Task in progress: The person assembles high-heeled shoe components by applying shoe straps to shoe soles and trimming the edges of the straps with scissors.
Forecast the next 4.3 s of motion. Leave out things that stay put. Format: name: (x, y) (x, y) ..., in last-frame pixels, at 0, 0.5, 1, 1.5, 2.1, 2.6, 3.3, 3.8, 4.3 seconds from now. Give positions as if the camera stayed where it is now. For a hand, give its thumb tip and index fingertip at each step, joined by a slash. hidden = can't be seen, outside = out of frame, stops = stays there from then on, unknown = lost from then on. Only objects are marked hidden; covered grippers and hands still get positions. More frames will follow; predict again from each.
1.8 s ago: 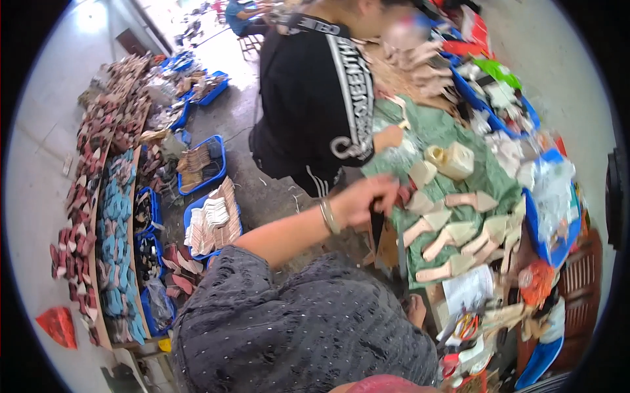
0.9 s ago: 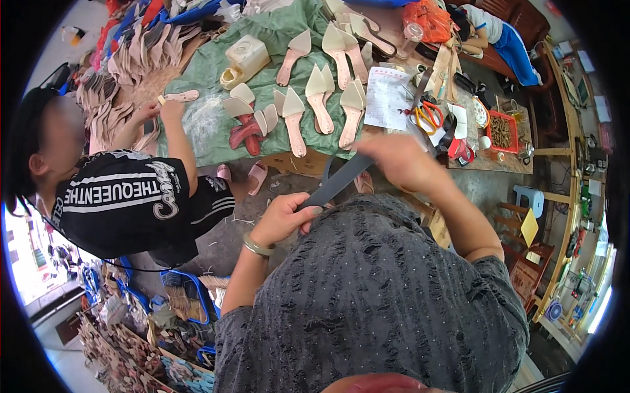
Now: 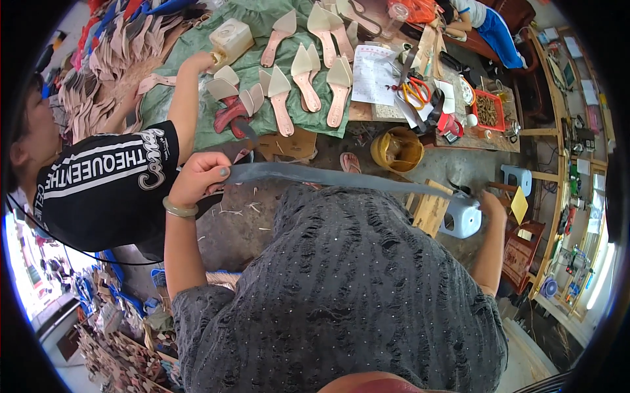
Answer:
long black shoe strap: (335, 178) (344, 174) (268, 192) (289, 218) (318, 144) (342, 143) (357, 122) (356, 111) (362, 126)
orange-handled scissors: (412, 91) (412, 91) (412, 91) (412, 91) (412, 91) (409, 92) (421, 90) (431, 106) (409, 135)
left hand: (234, 165)/(234, 173) (263, 209)/(257, 222) (185, 232)/(196, 230) (271, 236)/(272, 242) (274, 167)/(319, 167) (337, 147)/(334, 137) (360, 122)/(360, 115) (356, 112)/(359, 115) (363, 128)/(365, 132)
right hand: (482, 199)/(482, 187) (410, 151)/(402, 136) (348, 178)/(347, 160) (313, 204)/(291, 195) (394, 112)/(393, 101) (414, 99)/(413, 86) (436, 100)/(423, 82) (440, 121)/(415, 103) (408, 157)/(391, 134)

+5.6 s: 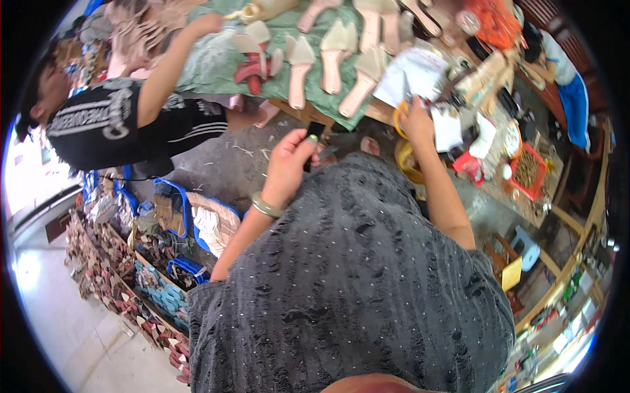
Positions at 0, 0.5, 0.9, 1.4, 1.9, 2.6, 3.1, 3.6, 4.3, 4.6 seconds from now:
long black shoe strap: (314, 136) (313, 146) (333, 125) (339, 126) (339, 120) (206, 171) (214, 175) (223, 181) (196, 202) (316, 166)
left hand: (314, 140)/(320, 136) (309, 133)/(317, 116) (329, 128)/(326, 94) (205, 28)/(197, 25) (343, 120)/(358, 95) (61, 169)/(71, 145) (327, 225)/(343, 182) (66, 244)/(85, 190) (38, 243)/(38, 238) (25, 252)/(26, 249)
right hand: (403, 112)/(417, 99) (417, 118)/(426, 105) (341, 115)/(332, 108) (353, 112)/(342, 114) (344, 124)/(339, 89) (330, 185)/(326, 182) (297, 219)/(289, 208) (304, 168)/(299, 173) (376, 154)/(373, 156) (354, 155)/(344, 141)

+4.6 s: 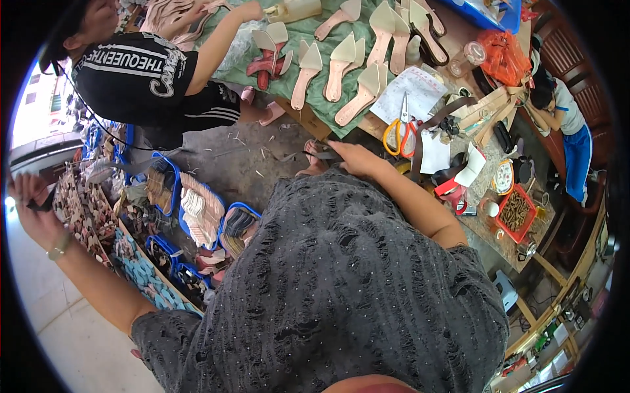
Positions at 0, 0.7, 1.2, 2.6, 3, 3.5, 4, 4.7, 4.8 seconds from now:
long black shoe strap: (295, 156) (350, 148) (339, 155) (316, 112) (303, 104) (311, 74) (349, 138) (337, 154) (337, 153)
pointed pink and cream shoe sole: (381, 36) (381, 36) (381, 36) (381, 36) (374, 34) (320, 24) (301, 181) (305, 206) (304, 206)
right hand: (339, 161)/(332, 147) (365, 142)/(357, 135) (344, 144)/(342, 133) (384, 47)/(388, 49) (376, 52)/(387, 55) (348, 52)/(347, 46) (329, 140)/(320, 121) (337, 175)/(327, 156) (339, 169)/(330, 155)

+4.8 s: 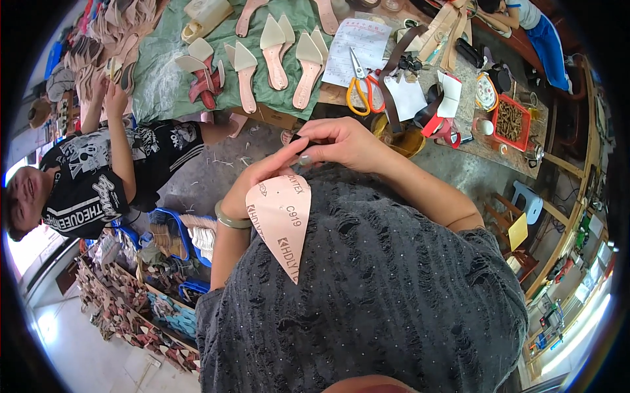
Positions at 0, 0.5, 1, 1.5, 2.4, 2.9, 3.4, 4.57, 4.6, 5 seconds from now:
long black shoe strap: (298, 142) (289, 135) (276, 92) (263, 108) (178, 238) (161, 277) (173, 304) (209, 280) (210, 279) (205, 245)
pointed pink and cream shoe sole: (281, 216) (214, 146) (219, 133) (207, 184) (161, 309) (171, 340) (195, 360) (218, 348) (218, 347) (210, 313)
left hand: (294, 188)/(301, 143) (176, 150)/(221, 112) (175, 110)/(234, 79) (170, 142)/(231, 92) (154, 266)/(151, 202) (156, 321)/(149, 293) (193, 335)/(177, 333) (229, 284)/(233, 296) (229, 283)/(233, 295) (207, 256)/(192, 257)
right hand: (307, 157)/(293, 147) (300, 137)/(290, 134) (261, 71)/(255, 66) (246, 88)/(241, 82) (172, 250)/(165, 245) (177, 278)/(172, 276) (181, 281)/(176, 279) (221, 294)/(194, 270) (222, 292)/(195, 268) (223, 257)/(198, 229)

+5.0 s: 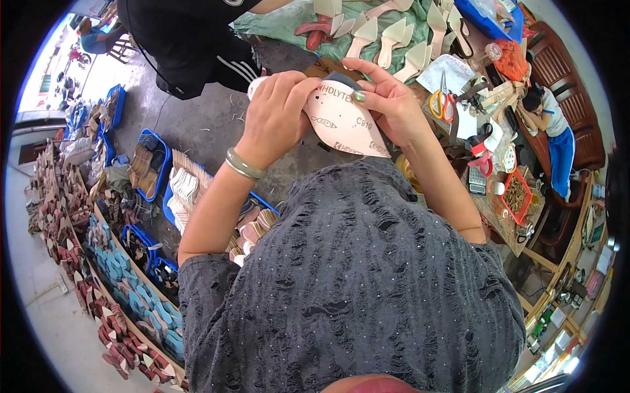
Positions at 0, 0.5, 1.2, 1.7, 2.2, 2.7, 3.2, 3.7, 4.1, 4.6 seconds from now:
long black shoe strap: (343, 79) (360, 42) (412, 22) (424, 25) (374, 18) (339, 15) (345, 15) (350, 23) (358, 64) (349, 31)
pointed pink and cream shoe sole: (335, 116) (357, 70) (408, 41) (418, 45) (364, 33) (328, 28) (336, 30) stops
left hand: (306, 105)/(315, 79) (332, 55)/(340, 38) (409, 60)/(405, 13) (414, 51)/(408, 16) (360, 29)/(363, 30) (325, 25)/(329, 24) (331, 25)/(335, 25) (330, 26)/(334, 27) (328, 25)/(333, 26) (320, 27)/(332, 27)
right hand: (358, 97)/(345, 64) (373, 50)/(361, 34) (423, 37)/(410, 19) (431, 38)/(423, 21) (377, 25)/(374, 16) (340, 21)/(339, 10) (346, 20)/(347, 12) (373, 32)/(369, 30) (375, 44)/(368, 44) (359, 39)/(351, 39)

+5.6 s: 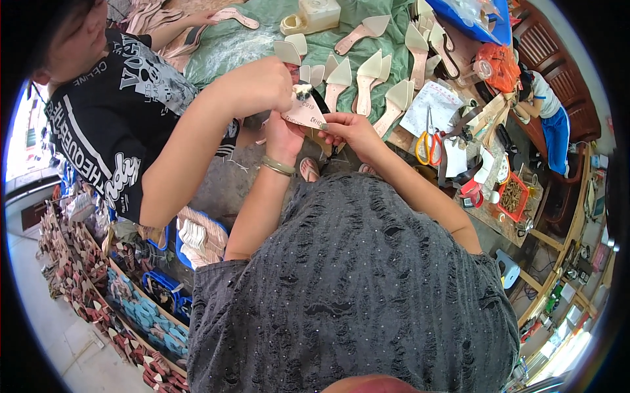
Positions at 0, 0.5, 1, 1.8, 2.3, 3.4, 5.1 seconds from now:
long black shoe strap: (320, 100) (340, 96) (395, 139) (322, 159) (314, 162) (242, 241) (243, 312)
pointed pink and cream shoe sole: (305, 111) (325, 116) (399, 165) (285, 199) (291, 210) (236, 257) (238, 332)
left hand: (280, 101)/(293, 95) (308, 118)/(322, 109) (364, 173)/(371, 185) (297, 197)/(300, 190) (302, 210)/(306, 203) (244, 269)/(263, 248) (231, 340)/(237, 312)
right hand: (326, 126)/(317, 123) (358, 149)/(348, 141) (433, 174)/(414, 165) (361, 174)/(352, 175) (328, 123)/(319, 110) (255, 250)/(246, 241) (256, 313)/(247, 307)

